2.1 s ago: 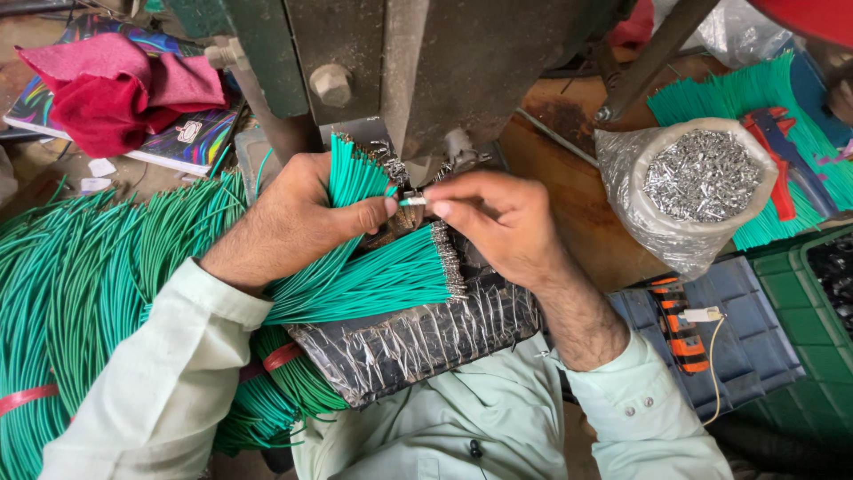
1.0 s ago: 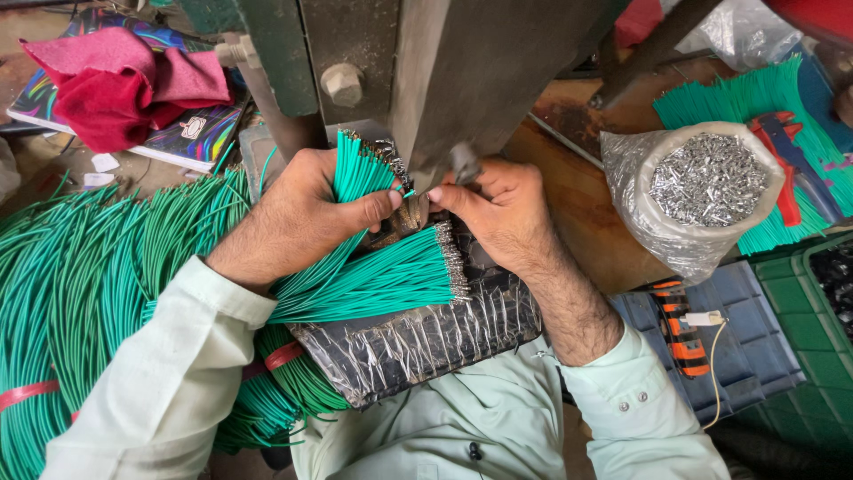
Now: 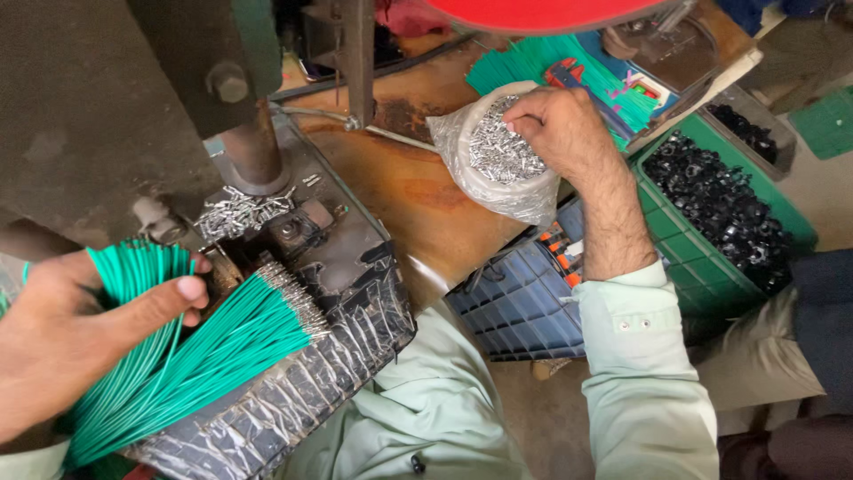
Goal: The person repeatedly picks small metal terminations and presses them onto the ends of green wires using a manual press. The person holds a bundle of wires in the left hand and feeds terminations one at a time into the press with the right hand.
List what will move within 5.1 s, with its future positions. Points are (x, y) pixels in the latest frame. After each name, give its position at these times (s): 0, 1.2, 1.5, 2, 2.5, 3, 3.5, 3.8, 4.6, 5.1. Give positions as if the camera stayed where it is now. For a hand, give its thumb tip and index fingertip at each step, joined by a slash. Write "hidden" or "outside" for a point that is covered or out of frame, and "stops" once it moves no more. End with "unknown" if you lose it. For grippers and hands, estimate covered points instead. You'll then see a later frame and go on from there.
bundle of green wires: (140, 307) (149, 308) stops
pinch of small metal terminals: (509, 127) (311, 304) stops
small metal terminal: hidden hidden hidden hidden hidden (322, 275) (235, 258) (242, 256) hidden hidden
left hand: (194, 288)/(196, 287) (196, 299)/(208, 297) (194, 285)/(200, 294) (191, 289)/(194, 299) (190, 287)/(191, 304) (201, 299)/(207, 287) (196, 288)/(202, 284) stops
right hand: (518, 124)/(510, 115) (355, 240)/(338, 223) (277, 227)/(259, 228) (260, 245)/(256, 241) (264, 248)/(260, 250) (330, 281)/(327, 266) (266, 248)/(259, 239) (260, 254)/(256, 250) (317, 267)/(313, 258) (261, 252)/(261, 246)

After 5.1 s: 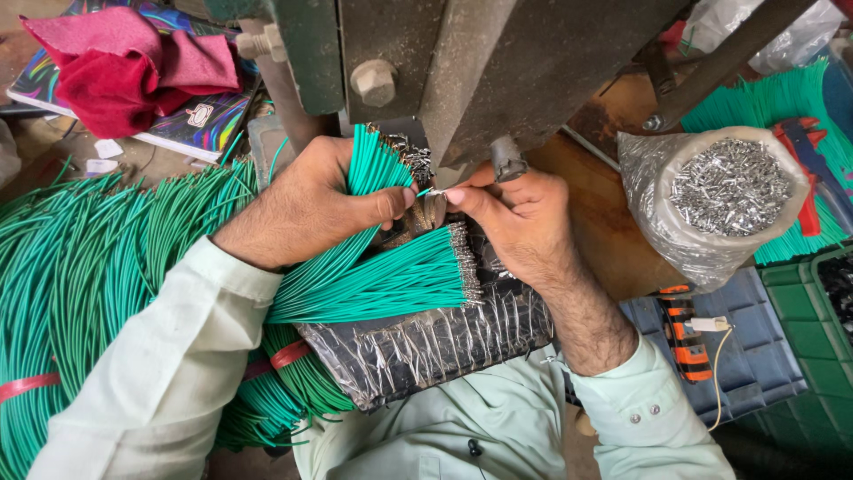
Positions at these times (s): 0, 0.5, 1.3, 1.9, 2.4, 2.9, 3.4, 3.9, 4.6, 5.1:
small metal terminal: (437, 192) (452, 214) hidden hidden hidden hidden hidden hidden hidden hidden
small metal terminal: hidden hidden hidden hidden (495, 243) (447, 192) hidden hidden hidden hidden
right hand: (458, 194)/(457, 189) (474, 220)/(468, 206) (469, 195)/(466, 187) (462, 212)/(456, 196) (501, 244)/(501, 234) (470, 195)/(463, 185) (458, 189)/(452, 190) (503, 241)/(504, 230) (455, 193)/(454, 193) (492, 223)/(486, 209)

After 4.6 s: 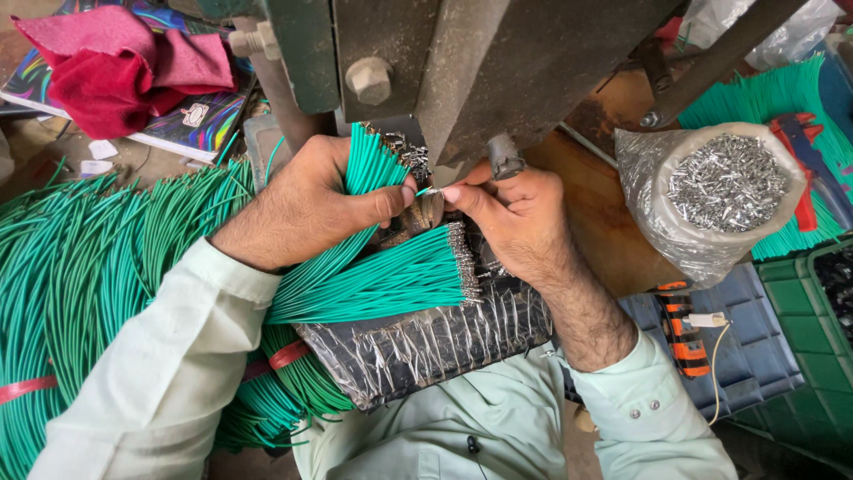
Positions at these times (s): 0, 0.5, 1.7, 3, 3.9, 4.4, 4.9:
left hand: (411, 198)/(411, 200) (405, 199)/(410, 199) (404, 200)/(398, 211) (404, 203)/(409, 198) (412, 214)/(407, 212) (409, 203)/(407, 208) (415, 224)/(416, 215)
right hand: (453, 193)/(452, 193) (489, 223)/(484, 209) (455, 197)/(450, 191) (454, 192)/(458, 195) (480, 196)/(473, 186) (452, 192)/(462, 196) (502, 270)/(499, 256)

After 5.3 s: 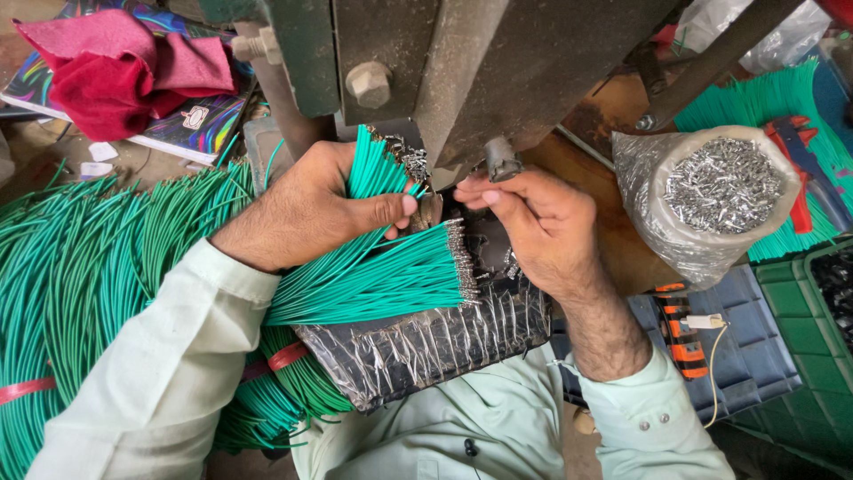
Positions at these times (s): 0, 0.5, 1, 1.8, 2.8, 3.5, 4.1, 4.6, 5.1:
right hand: (487, 194)/(477, 188) (455, 196)/(453, 190) (514, 256)/(503, 246) (453, 194)/(451, 190) (503, 199)/(497, 190) (461, 191)/(457, 192) (502, 253)/(503, 245) (505, 240)/(491, 209) (467, 193)/(460, 185)

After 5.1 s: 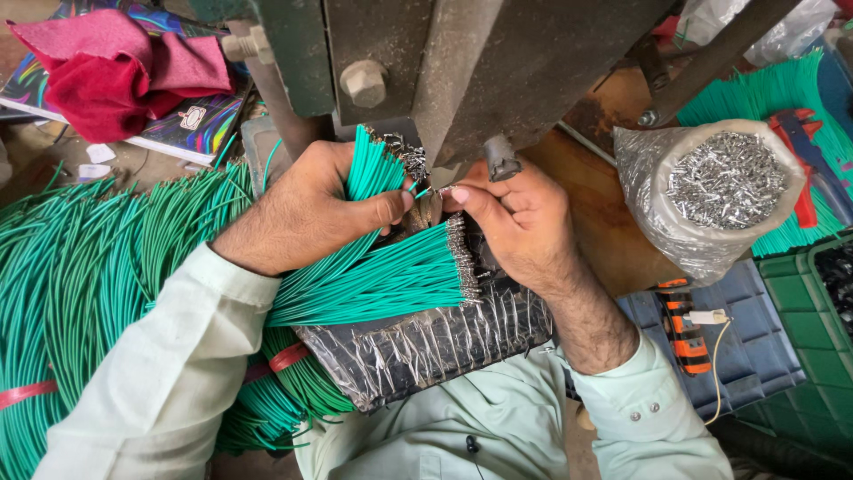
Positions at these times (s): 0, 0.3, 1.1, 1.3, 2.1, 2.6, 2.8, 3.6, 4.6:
small metal terminal: hidden hidden (510, 256) (495, 202) (434, 193) hidden hidden hidden hidden
right hand: (464, 194)/(457, 185) (450, 195)/(452, 194) (512, 253)/(519, 247) (510, 209)/(500, 197) (461, 206)/(454, 191) (501, 204)/(489, 199) (467, 189)/(463, 182) (504, 239)/(498, 225) (451, 195)/(455, 197)

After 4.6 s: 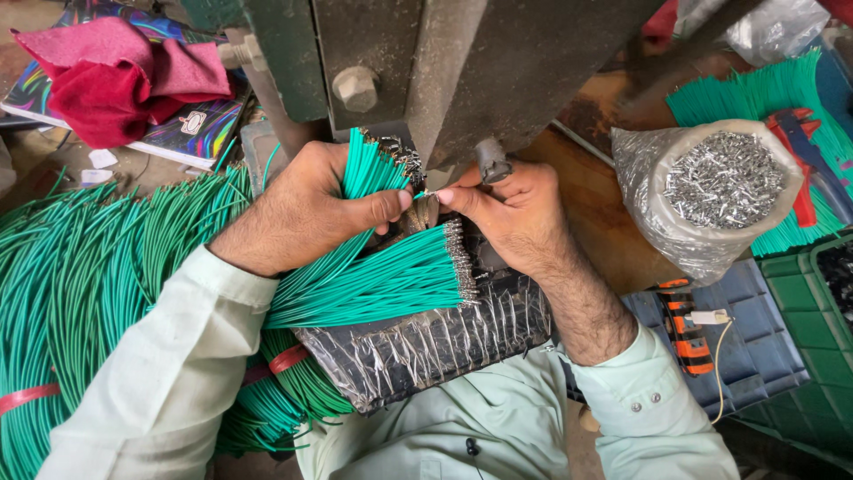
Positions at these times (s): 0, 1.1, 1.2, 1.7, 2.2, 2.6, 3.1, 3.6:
left hand: (407, 203)/(399, 213) (403, 205)/(398, 215) (403, 203)/(398, 214) (407, 205)/(405, 206) (409, 211)/(409, 207) (403, 201)/(395, 213) (403, 203)/(397, 212) (410, 221)/(413, 205)
right hand: (447, 195)/(452, 197) (459, 190)/(459, 186) (454, 191)/(453, 186) (453, 198)/(449, 193) (495, 234)/(486, 217) (461, 191)/(455, 182) (446, 196)/(449, 196) (702, 181)/(721, 149)

